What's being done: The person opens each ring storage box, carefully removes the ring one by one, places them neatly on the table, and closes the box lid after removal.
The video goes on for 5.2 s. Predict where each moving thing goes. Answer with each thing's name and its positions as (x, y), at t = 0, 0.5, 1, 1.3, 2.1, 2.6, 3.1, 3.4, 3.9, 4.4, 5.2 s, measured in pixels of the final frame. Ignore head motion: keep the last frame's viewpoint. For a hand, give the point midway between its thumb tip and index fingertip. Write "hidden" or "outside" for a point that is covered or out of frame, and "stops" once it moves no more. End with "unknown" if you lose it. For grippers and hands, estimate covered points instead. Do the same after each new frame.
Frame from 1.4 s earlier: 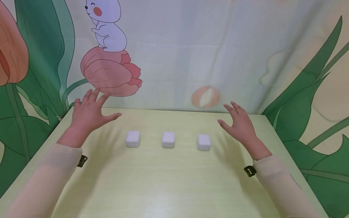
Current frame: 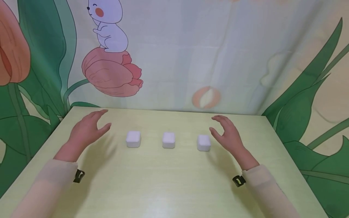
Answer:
left hand: (112, 117) (113, 123) (116, 128) (118, 129) (125, 134) (128, 135) (129, 135) (130, 134) stops
right hand: (204, 122) (195, 126) (185, 129) (179, 130) (161, 134) (154, 133) (148, 130) (145, 129) (142, 131) (140, 135) (140, 134)

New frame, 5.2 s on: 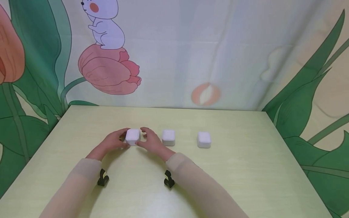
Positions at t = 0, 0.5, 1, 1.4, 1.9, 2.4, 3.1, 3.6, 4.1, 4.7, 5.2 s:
right hand: (139, 132) (136, 132) (136, 132) (135, 131) (135, 131) (135, 129) (135, 127) (136, 125) stops

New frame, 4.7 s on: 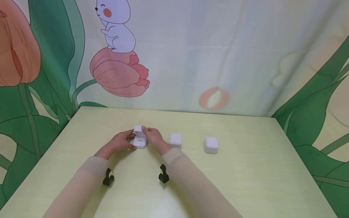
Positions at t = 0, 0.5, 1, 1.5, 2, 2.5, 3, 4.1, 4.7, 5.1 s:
right hand: (145, 125) (145, 126) (148, 125) (147, 127) (144, 134) (142, 137) stops

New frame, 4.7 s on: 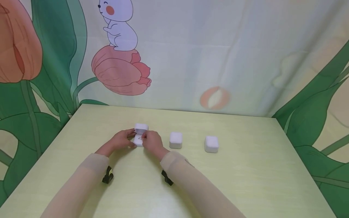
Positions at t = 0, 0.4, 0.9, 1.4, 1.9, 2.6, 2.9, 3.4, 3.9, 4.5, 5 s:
silver ring: (140, 139) (140, 138) (140, 138) (140, 138) (140, 138) (141, 138) (141, 138) (141, 138) (142, 135) (142, 130) (142, 129)
right hand: (144, 136) (144, 136) (143, 136) (144, 136) (144, 135) (144, 135) (144, 135) (144, 135) (144, 132) (144, 128) (144, 126)

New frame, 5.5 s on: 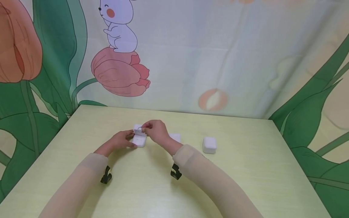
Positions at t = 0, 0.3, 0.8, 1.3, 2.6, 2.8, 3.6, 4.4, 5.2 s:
silver ring: (140, 130) (140, 131) (138, 133) (137, 137) (132, 147) (131, 149) (129, 155) (128, 162) (127, 165)
right hand: (142, 127) (142, 127) (141, 130) (140, 133) (135, 143) (135, 144) (133, 150) (131, 156) (130, 159)

